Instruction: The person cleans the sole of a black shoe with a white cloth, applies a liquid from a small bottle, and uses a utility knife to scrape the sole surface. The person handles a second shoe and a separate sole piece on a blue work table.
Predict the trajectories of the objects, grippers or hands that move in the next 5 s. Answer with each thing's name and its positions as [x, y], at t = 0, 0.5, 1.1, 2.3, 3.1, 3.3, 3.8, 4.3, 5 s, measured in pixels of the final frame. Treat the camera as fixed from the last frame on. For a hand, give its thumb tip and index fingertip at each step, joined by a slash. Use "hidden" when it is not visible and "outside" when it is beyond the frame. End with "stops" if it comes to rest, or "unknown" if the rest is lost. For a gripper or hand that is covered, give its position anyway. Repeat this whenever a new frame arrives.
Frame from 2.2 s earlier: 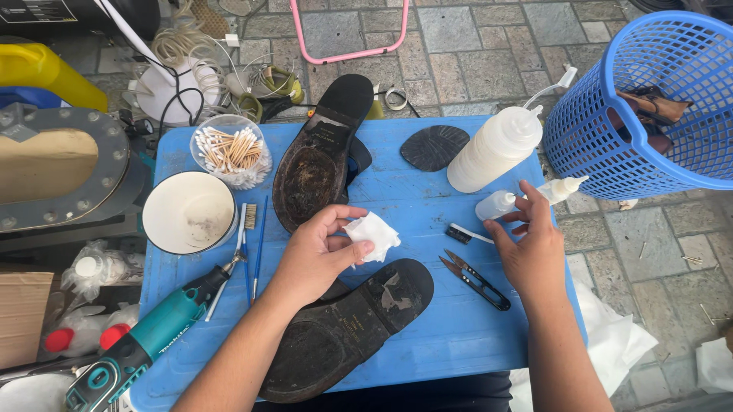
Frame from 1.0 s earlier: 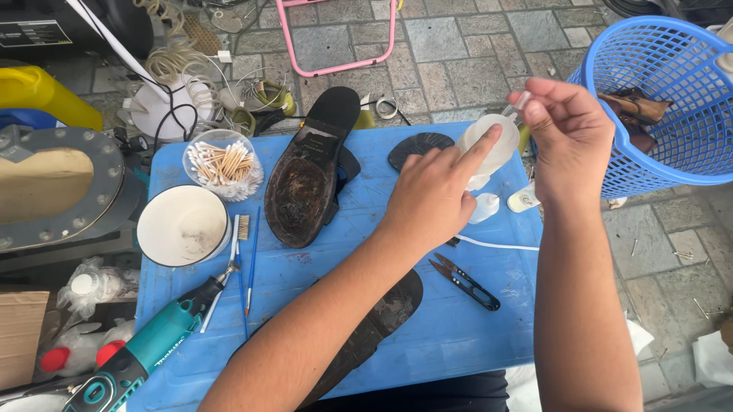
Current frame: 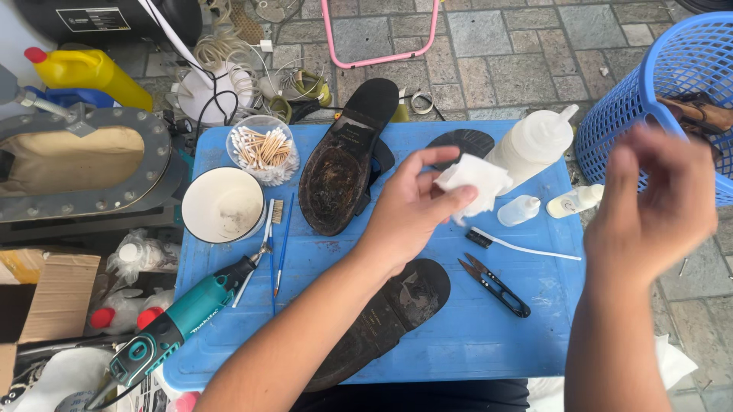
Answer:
white cloth: [474, 183] [457, 267] [400, 278] [398, 292] [404, 293] [395, 290] [386, 304] [393, 318] [390, 300]
black sandal with dark gray sole: [372, 320] [372, 320] [328, 307] [333, 302] stops
left hand: [471, 194]/[457, 154] [413, 330]/[372, 255] [379, 346]/[365, 270] stops
right hand: [616, 150]/[632, 139] [458, 283]/[471, 276] [403, 282]/[401, 267] [405, 298]/[404, 290] [411, 302]/[408, 292] [405, 303]/[402, 291] [400, 313]/[395, 302] [401, 329]/[400, 316] [401, 308]/[401, 296]

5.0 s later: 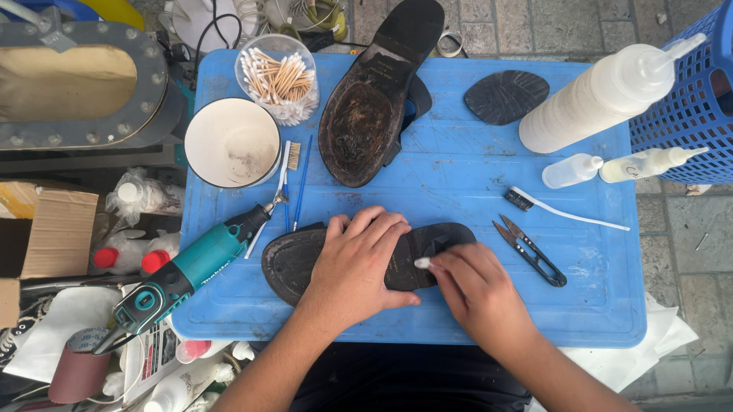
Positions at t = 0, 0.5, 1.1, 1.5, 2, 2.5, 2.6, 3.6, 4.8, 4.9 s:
white cloth: [424, 263] [422, 267] [428, 257] [438, 275] [449, 271] [427, 279] [428, 281] [434, 282] [404, 241] [410, 263]
left hand: [413, 310]/[403, 229] [414, 308]/[402, 229] [416, 309]/[403, 228] [417, 309]/[404, 230] [417, 309]/[407, 232] [418, 309]/[408, 230] [418, 308]/[408, 230] [416, 307]/[405, 230] [416, 304]/[392, 227] [415, 300]/[390, 222]
right hand: [435, 272]/[437, 260] [433, 276]/[436, 264] [440, 265]/[443, 255] [448, 282]/[449, 270] [458, 283]/[459, 271] [439, 289]/[443, 279] [440, 288]/[445, 280] [442, 291]/[446, 280] [413, 253]/[412, 245] [417, 276]/[416, 266]

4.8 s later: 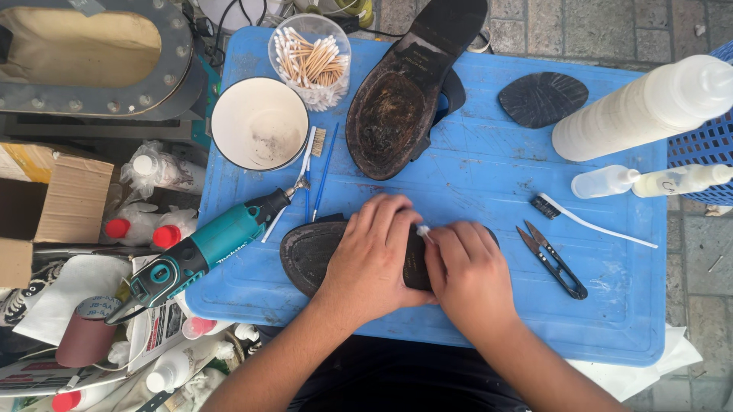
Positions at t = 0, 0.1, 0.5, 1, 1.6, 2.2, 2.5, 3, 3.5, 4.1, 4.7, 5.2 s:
white cloth: [424, 232] [429, 255] [426, 235] [431, 256] [434, 270] [434, 264] [432, 253] [444, 222] [447, 245] [445, 219] [482, 245] [492, 256]
left hand: [431, 297]/[414, 217] [431, 292]/[412, 212] [429, 293]/[414, 216] [433, 290]/[413, 219] [429, 294]/[414, 218] [430, 296]/[417, 213] [431, 294]/[417, 209] [431, 303]/[420, 213] [430, 302]/[423, 211] [432, 304]/[427, 210] [435, 304]/[432, 212] [456, 240]/[444, 218]
right hand: [432, 246]/[432, 237] [435, 269]/[436, 258] [432, 253]/[435, 248] [434, 270]/[441, 267] [436, 283]/[444, 278] [436, 276]/[446, 272] [435, 266]/[447, 268] [450, 234]/[459, 230] [457, 258]/[461, 246] [456, 230]/[461, 222] [482, 258]/[489, 246] [490, 264]/[502, 253]

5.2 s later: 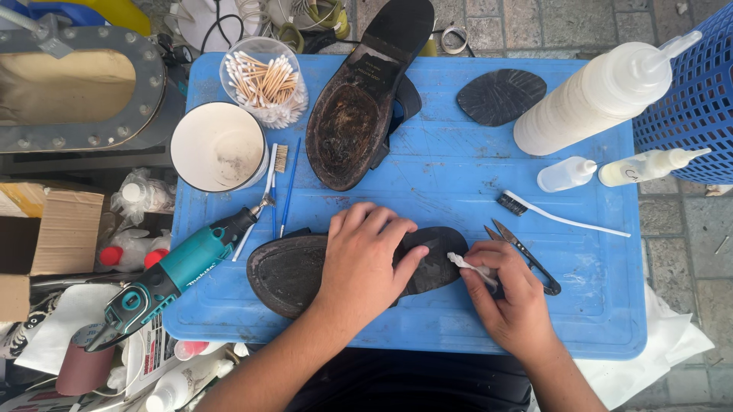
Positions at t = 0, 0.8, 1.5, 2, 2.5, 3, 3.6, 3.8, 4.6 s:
left hand: [423, 250]/[410, 229] [437, 235]/[425, 229] [427, 302]/[431, 258] [424, 301]/[428, 262] [424, 302]/[428, 262] [424, 283]/[424, 274] [424, 283]/[432, 273] [423, 278]/[429, 269] [413, 272]/[423, 265]

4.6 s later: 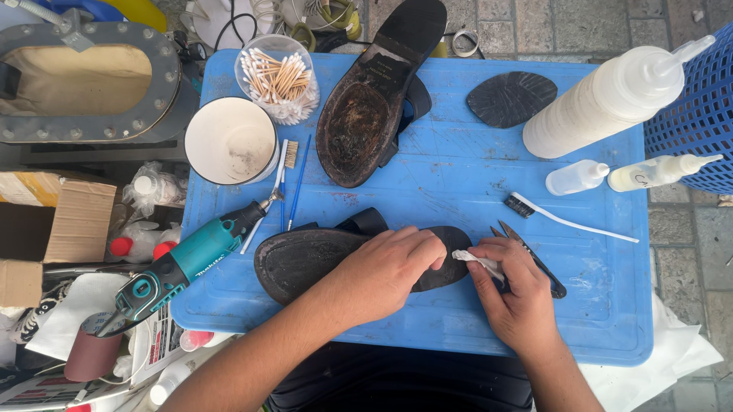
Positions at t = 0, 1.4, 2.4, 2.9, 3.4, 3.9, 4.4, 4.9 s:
white cloth: [472, 259] [473, 272] [468, 259] [466, 259] [465, 258] [466, 259] [466, 254] [458, 239]
left hand: [419, 271]/[430, 264] [419, 271]/[417, 266] [438, 270]/[429, 263] [426, 271]/[421, 267] [425, 275]/[424, 265] [424, 266]/[420, 253] [417, 284]/[426, 261] [424, 302]/[422, 271]
right hand: [470, 265]/[475, 252] [482, 272]/[470, 264] [452, 288]/[464, 259] [453, 288]/[457, 256] [454, 285]/[454, 251] [454, 289]/[459, 258] [463, 272]/[458, 250] [453, 242]/[456, 230]

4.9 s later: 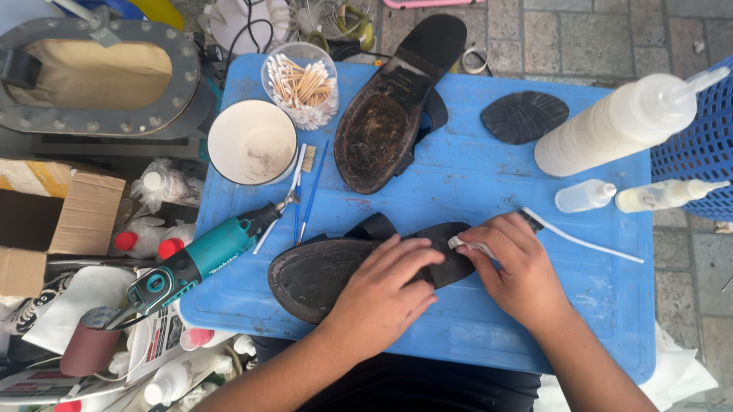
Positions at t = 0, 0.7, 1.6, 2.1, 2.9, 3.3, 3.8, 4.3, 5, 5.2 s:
white cloth: [466, 245] [491, 230] [388, 203] [257, 141] [265, 138] [267, 147] [294, 111] [307, 74] stops
black thread snips: [534, 261] [534, 261] [534, 261] [514, 266] [499, 237] [496, 239] [495, 235] [494, 232] [493, 254] [499, 247]
left hand: [431, 306]/[430, 275] [414, 312]/[407, 236] [379, 211]/[372, 186] [256, 150]/[236, 133] [255, 143]/[247, 130] [256, 153]/[243, 142] [284, 116]/[274, 102] [310, 98]/[306, 72] [482, 239]/[470, 236] [471, 246]/[464, 243]
right hand: [461, 248]/[465, 235] [489, 237]/[496, 231] [531, 260]/[545, 241] [520, 278]/[534, 254] [506, 240]/[508, 225] [499, 241]/[501, 232] [496, 236]/[500, 229] [495, 235]/[498, 225] [493, 242]/[490, 241] [503, 234]/[500, 237]

